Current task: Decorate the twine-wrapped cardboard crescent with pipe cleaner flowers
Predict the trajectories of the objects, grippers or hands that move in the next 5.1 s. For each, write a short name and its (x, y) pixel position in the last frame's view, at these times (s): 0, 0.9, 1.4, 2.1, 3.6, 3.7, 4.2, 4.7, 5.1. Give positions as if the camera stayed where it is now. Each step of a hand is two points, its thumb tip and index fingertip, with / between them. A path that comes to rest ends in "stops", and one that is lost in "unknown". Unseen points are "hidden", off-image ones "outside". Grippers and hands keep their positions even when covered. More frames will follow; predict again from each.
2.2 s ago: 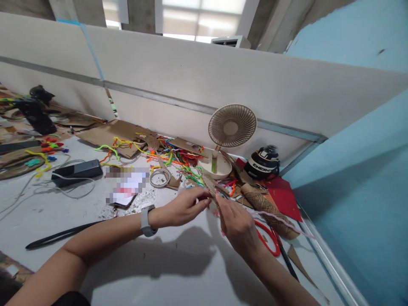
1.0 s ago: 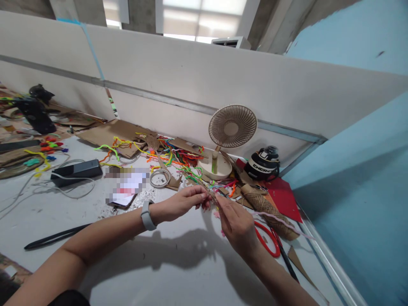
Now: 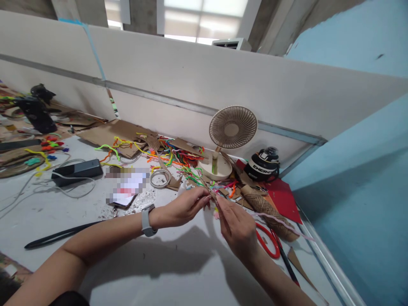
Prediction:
twine-wrapped cardboard crescent: (212, 195) (211, 195) (211, 195) (211, 195) (183, 217) (183, 217) (184, 216) (185, 221) (184, 222)
left hand: (210, 198)/(209, 203) (210, 197)/(209, 204) (211, 196)/(209, 205) (210, 196)/(209, 204) (211, 201)/(200, 206) (211, 201)/(200, 206) stops
right hand: (221, 209)/(215, 193) (219, 209)/(215, 194) (219, 209)/(214, 194) (219, 209)/(213, 195) (216, 201)/(214, 209) (216, 200)/(214, 208) (215, 198)/(214, 208) (215, 197)/(214, 211) (214, 198)/(213, 212)

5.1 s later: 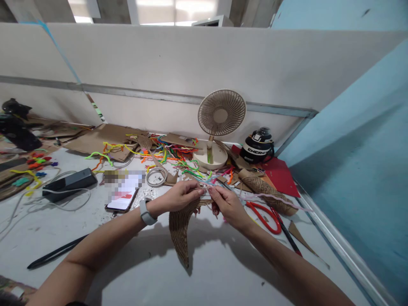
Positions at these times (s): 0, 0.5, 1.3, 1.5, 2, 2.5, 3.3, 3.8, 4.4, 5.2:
left hand: (206, 191)/(200, 197) (205, 193)/(201, 195) (203, 190)/(209, 190) (203, 190)/(208, 191) (203, 190)/(205, 193) (204, 190)/(204, 194) (203, 190)/(206, 194) (203, 190)/(204, 194) (204, 191)/(206, 194) (203, 192)/(209, 194)

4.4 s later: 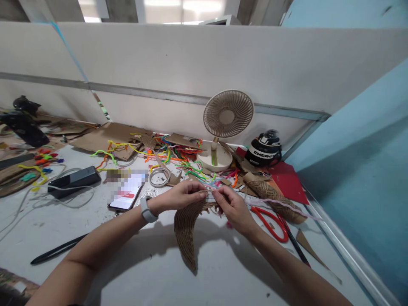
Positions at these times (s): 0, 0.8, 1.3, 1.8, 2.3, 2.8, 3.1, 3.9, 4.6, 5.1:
twine-wrapped cardboard crescent: (187, 217) (187, 217) (187, 218) (187, 223) (187, 223) (187, 223) (188, 224) (187, 225) (184, 228) (180, 228)
left hand: (208, 195)/(211, 197) (208, 195)/(213, 197) (207, 195)/(211, 197) (208, 199)/(209, 201) (208, 200)/(209, 202) (207, 200)/(208, 204) (208, 199)/(209, 204) (207, 200)/(210, 203) (206, 205)/(210, 192) (202, 203)/(206, 192)
right hand: (214, 191)/(214, 199) (213, 192)/(214, 199) (214, 193)/(216, 191) (213, 201)/(214, 202) (215, 200)/(215, 201) (216, 200)/(215, 202) (214, 201)/(215, 202) (215, 202)/(216, 204) (212, 205)/(214, 206) (208, 203)/(210, 203)

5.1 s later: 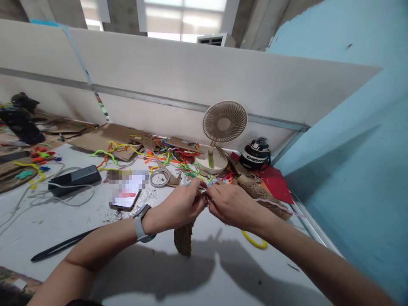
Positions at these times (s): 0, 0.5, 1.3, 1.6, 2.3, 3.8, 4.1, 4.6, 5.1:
twine-wrapped cardboard crescent: (184, 221) (185, 220) (185, 221) (185, 221) (187, 219) (189, 212) (192, 211) stops
left hand: (205, 198)/(208, 189) (205, 196)/(208, 188) (204, 197)/(208, 188) (204, 197)/(208, 189) (204, 196)/(208, 186) (205, 188)/(206, 183) (208, 189)/(209, 184) (208, 189)/(209, 184) (204, 183)/(205, 181)
right hand: (209, 199)/(210, 199) (207, 198)/(210, 198) (207, 198)/(210, 198) (207, 198)/(210, 199) (209, 198)/(210, 200) (224, 186)/(225, 191) (212, 192)/(218, 196) (220, 184)/(221, 191) (224, 174)/(218, 183)

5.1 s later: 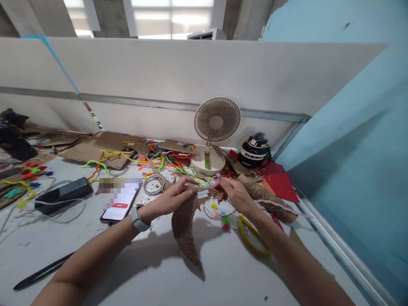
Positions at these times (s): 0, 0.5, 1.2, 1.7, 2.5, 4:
left hand: (195, 190)/(197, 187) (200, 187)/(197, 199) (201, 190)/(199, 197) (200, 193)/(202, 194) (198, 192)/(199, 195) (197, 196)/(199, 198)
right hand: (217, 177)/(213, 187) (208, 187)/(210, 200) (207, 188)/(211, 200) (206, 188)/(206, 193) (203, 193)/(204, 197) (204, 195)/(204, 201)

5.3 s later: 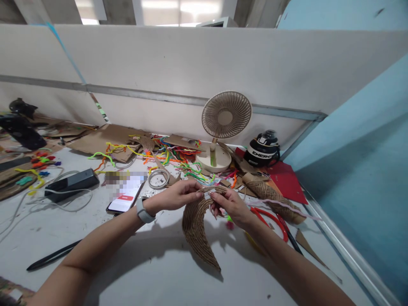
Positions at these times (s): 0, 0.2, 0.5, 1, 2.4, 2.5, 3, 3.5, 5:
twine-wrapped cardboard crescent: (193, 218) (194, 219) (194, 217) (195, 219) (195, 219) (195, 220) (196, 216) (189, 220) (188, 225)
left hand: (204, 195)/(206, 196) (205, 194)/(205, 197) (205, 194)/(203, 197) (204, 193)/(204, 196) (204, 190)/(200, 195) (205, 192)/(200, 197) (204, 189)/(205, 190) (206, 190)/(204, 194) (206, 198)/(201, 205)
right hand: (210, 193)/(208, 200) (210, 193)/(208, 200) (210, 192)/(208, 199) (210, 191)/(208, 199) (209, 191)/(218, 196) (209, 192)/(219, 197) (219, 181)/(221, 191) (215, 185)/(217, 196) (211, 194)/(213, 201)

